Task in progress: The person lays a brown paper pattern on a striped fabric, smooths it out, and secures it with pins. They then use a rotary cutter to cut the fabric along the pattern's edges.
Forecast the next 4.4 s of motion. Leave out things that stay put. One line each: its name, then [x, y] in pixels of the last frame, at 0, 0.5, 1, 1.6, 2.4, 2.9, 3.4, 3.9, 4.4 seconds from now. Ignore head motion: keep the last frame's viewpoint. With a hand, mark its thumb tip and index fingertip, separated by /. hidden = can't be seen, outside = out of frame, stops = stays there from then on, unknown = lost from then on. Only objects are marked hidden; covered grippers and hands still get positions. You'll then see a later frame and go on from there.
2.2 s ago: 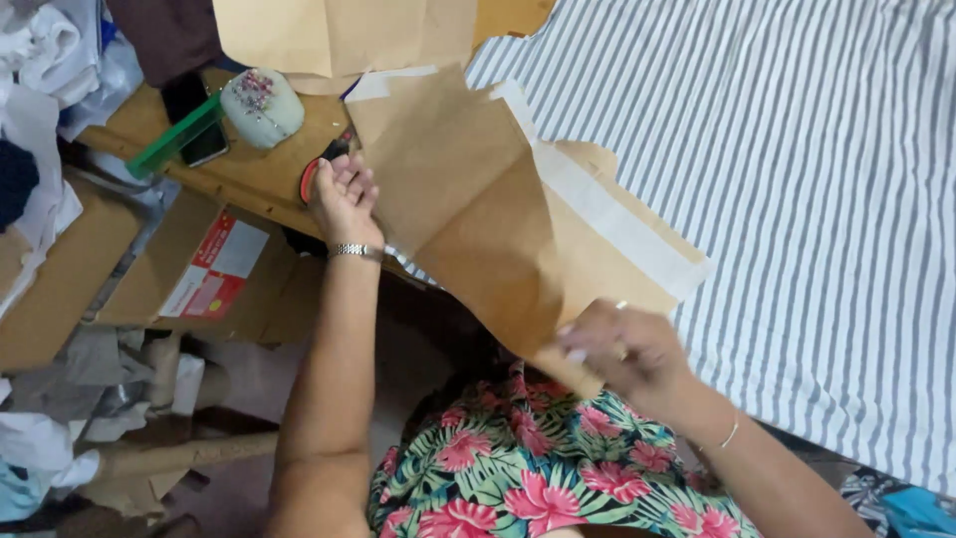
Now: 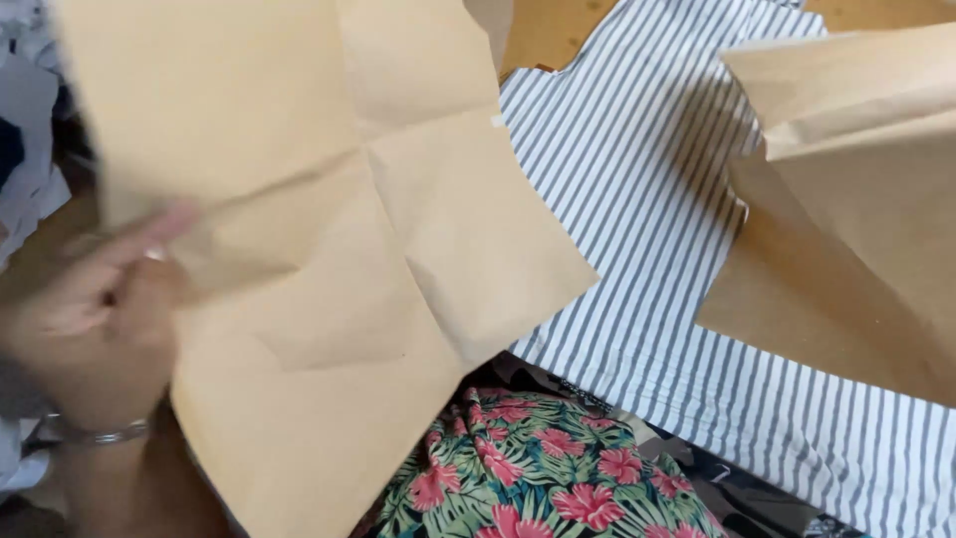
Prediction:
brown paper bodice pattern with white tape: hidden hidden [787, 257] [654, 254] [675, 253] [691, 279] [710, 287] [717, 285] [714, 294]
plain brown paper pattern: [329, 209] [327, 94] [326, 30] [279, 43] stops
gray and white striped fabric: [657, 239] [657, 239] [657, 239] [657, 239] [657, 239] [657, 239] [657, 239] [657, 239] [755, 53]

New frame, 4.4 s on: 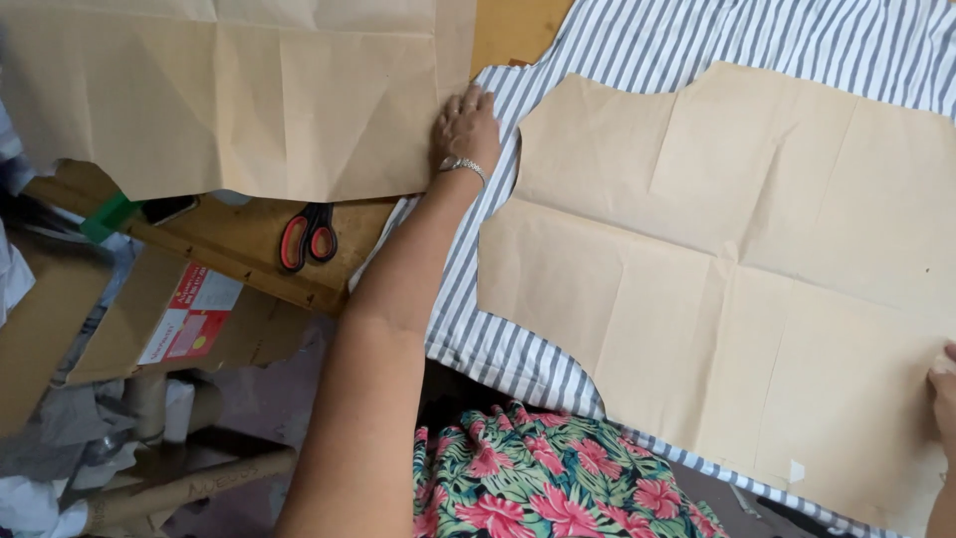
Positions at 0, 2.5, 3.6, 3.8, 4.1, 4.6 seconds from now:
brown paper bodice pattern with white tape: [732, 263] [725, 262] [661, 269] [663, 262] [681, 206] [681, 206]
gray and white striped fabric: [762, 37] [472, 272] stops
left hand: [488, 120]/[487, 98] [578, 185]/[584, 165] [663, 344]/[697, 303] [662, 351]/[689, 302] [660, 352]/[689, 304] [651, 355]/[679, 304]
right hand: [938, 362]/[941, 339] [915, 357]/[932, 331] [881, 390]/[918, 374] [879, 385]/[917, 371] [878, 389]/[930, 371] [706, 314]/[754, 279]

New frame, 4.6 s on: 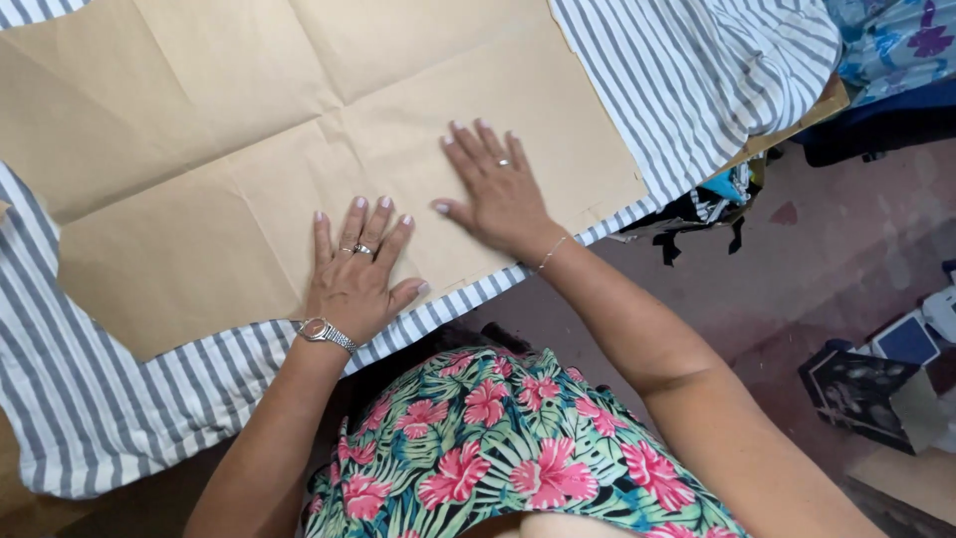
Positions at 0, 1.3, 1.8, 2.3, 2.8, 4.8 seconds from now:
gray and white striped fabric: [672, 82] [672, 82] [672, 82] [672, 82] [672, 82] [182, 400]
left hand: [425, 283]/[408, 219] [429, 281]/[409, 215] [425, 261]/[404, 207] [415, 250]/[403, 206] [432, 279]/[404, 210] [243, 372]/[256, 387]
right hand: [433, 208]/[441, 142] outside outside outside [392, 2]/outside [561, 176]/[569, 130]

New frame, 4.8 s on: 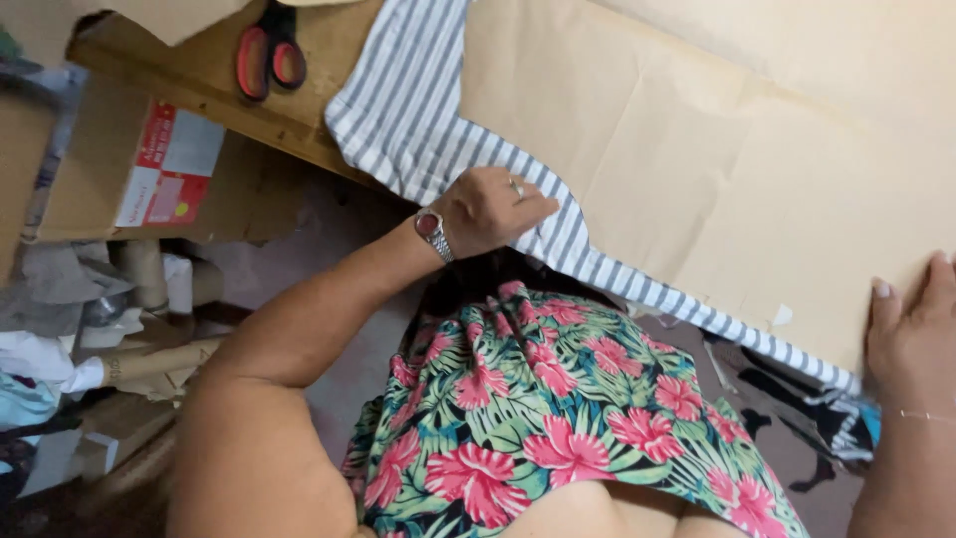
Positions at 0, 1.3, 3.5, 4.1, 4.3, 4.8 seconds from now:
brown paper bodice pattern with white tape: [732, 142] [732, 142] [756, 136] [746, 137] [714, 120] [698, 108]
gray and white striped fabric: [463, 164] [644, 267] [624, 183] stops
left hand: [535, 191]/[532, 210] [630, 271]/[624, 261] [484, 80]/[489, 96] [543, 114]/[549, 128] [686, 202]/[715, 141] [676, 252]/[715, 169]
right hand: [887, 285]/[946, 257] [746, 305]/[749, 302] [955, 331]/outside [927, 319]/[946, 319] [946, 317]/outside [945, 304]/outside

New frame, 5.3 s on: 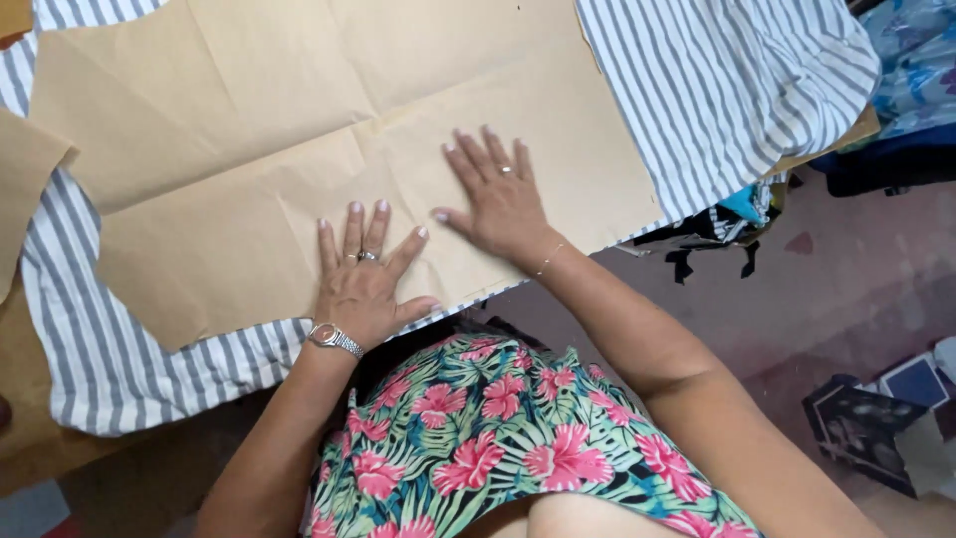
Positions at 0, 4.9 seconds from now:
gray and white striped fabric: [695, 97] outside
left hand: [439, 304]/[423, 231] [86, 192]/[76, 192]

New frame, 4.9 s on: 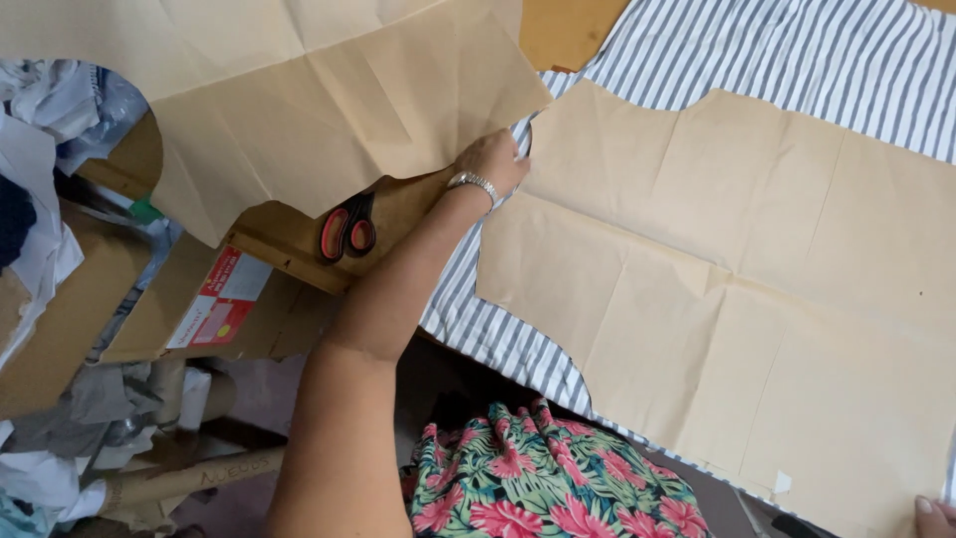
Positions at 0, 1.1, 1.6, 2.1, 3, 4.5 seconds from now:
brown paper bodice pattern with white tape: hidden hidden hidden [721, 250] [692, 316] [717, 242]
gray and white striped fabric: [777, 60] [805, 38] [747, 78] [772, 84] [464, 276] [464, 276]
left hand: [523, 164]/[513, 158] [493, 195]/[495, 192] [491, 199]/[480, 177] [484, 200]/[477, 184] [651, 346]/[661, 270] [624, 344]/[640, 269]

